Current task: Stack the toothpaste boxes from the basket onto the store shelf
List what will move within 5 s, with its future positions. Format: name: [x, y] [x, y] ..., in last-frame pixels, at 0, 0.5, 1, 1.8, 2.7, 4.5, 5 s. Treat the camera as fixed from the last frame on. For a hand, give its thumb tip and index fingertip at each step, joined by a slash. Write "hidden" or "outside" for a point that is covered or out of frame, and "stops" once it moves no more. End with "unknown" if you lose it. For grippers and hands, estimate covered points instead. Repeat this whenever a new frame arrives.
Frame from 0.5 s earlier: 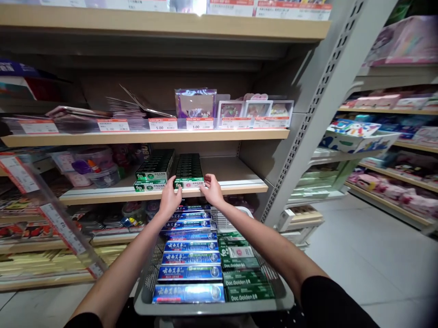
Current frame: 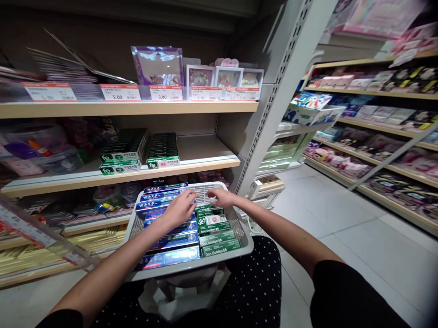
green and white toothpaste box: [205, 208] [210, 210] [215, 202] [168, 169] [162, 161] [162, 154] [162, 154]
left hand: [196, 204]/[200, 198] [205, 220]/[206, 220] [207, 207]/[211, 197] [154, 169]/[149, 166] [149, 168]/[147, 161] [203, 217]/[205, 218] [206, 214]/[205, 214]
right hand: [212, 204]/[206, 197] [206, 206]/[206, 200] [219, 202]/[218, 194] [177, 167]/[182, 160] [175, 166]/[176, 158] [217, 216]/[213, 215] [211, 210]/[210, 208]

